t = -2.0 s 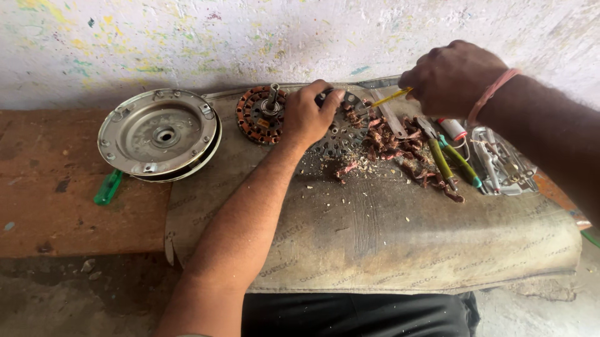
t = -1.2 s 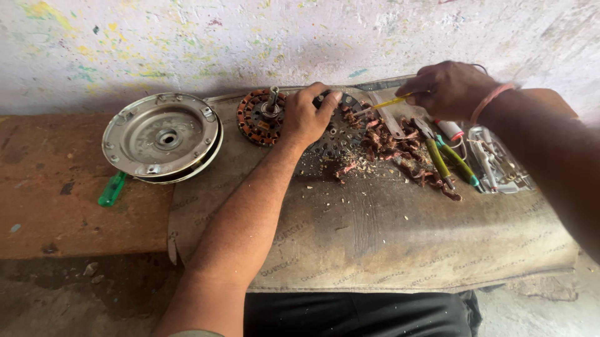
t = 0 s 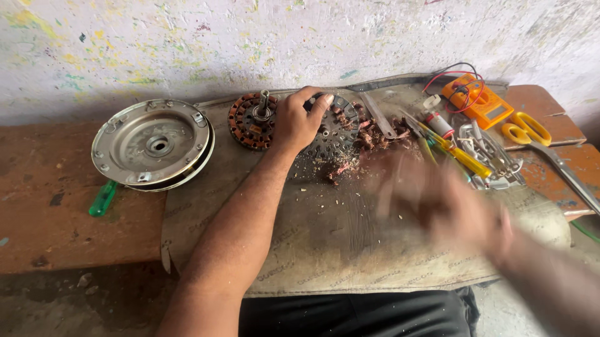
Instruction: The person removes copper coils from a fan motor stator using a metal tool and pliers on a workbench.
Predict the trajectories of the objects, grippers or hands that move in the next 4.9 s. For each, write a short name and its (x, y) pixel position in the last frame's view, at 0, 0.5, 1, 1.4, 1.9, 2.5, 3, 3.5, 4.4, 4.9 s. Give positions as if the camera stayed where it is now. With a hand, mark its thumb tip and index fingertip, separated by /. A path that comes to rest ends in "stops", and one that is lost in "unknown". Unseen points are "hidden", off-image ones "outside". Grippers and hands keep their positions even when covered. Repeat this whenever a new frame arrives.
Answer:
grey slotted fan stator: (325, 130) (326, 130) (331, 129) (326, 127) (330, 121) (336, 117) stops
flat metal file: (378, 115) (378, 115) (378, 115) (373, 106) (393, 82) (361, 91) (368, 84) (359, 80) (359, 86) (368, 82)
left hand: (331, 97)/(323, 94) (328, 96)/(322, 93) (328, 100)/(321, 95) (331, 106)/(321, 102) (330, 97)/(322, 99) (333, 95)/(325, 87) (338, 86)/(338, 84) stops
right hand: (402, 191)/(383, 177) (391, 259)/(377, 250) (388, 133)/(386, 128) (381, 120)/(387, 120) (399, 90)/(407, 99) (368, 109)/(372, 92) (367, 102)/(372, 98) (363, 96)/(364, 76) (358, 122)/(368, 79) (365, 120)/(379, 82)

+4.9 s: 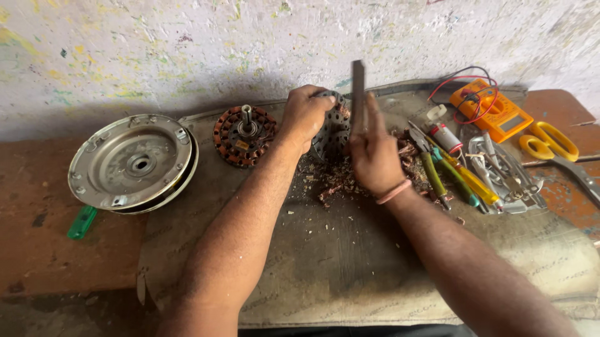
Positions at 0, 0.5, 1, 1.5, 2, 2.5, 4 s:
flat metal file: (357, 98) (345, 97) (346, 96) (348, 97) (345, 98) (348, 98) (348, 106)
right hand: (359, 138)/(373, 96) (355, 123)/(356, 91) (355, 127)/(357, 94) (355, 128)/(360, 92) (355, 135)/(357, 93) (353, 137)/(362, 91) (351, 142)/(358, 98)

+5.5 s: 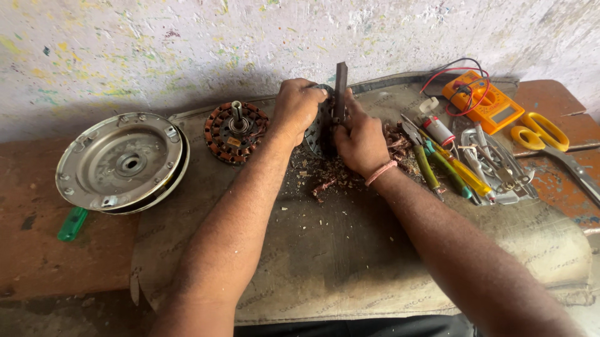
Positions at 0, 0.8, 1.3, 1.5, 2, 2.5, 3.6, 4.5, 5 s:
flat metal file: (339, 96) (348, 96) (341, 97) (340, 98) (338, 125) (338, 122) (341, 96) (347, 94) (340, 93)
right hand: (345, 130)/(350, 87) (349, 129)/(359, 89) (346, 130)/(350, 87) (346, 133)/(351, 89) (344, 157)/(347, 115) (342, 156)/(345, 114) (348, 133)/(351, 91) (351, 129)/(360, 91) (349, 129)/(350, 88)

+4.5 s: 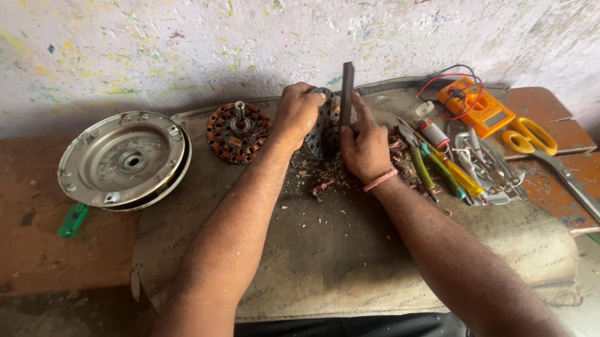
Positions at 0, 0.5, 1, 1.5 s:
flat metal file: (346, 97) (338, 96) (344, 133) (345, 86)
right hand: (348, 131)/(358, 95) (347, 132)/(348, 92) (352, 163)/(348, 127) (348, 120)/(358, 81)

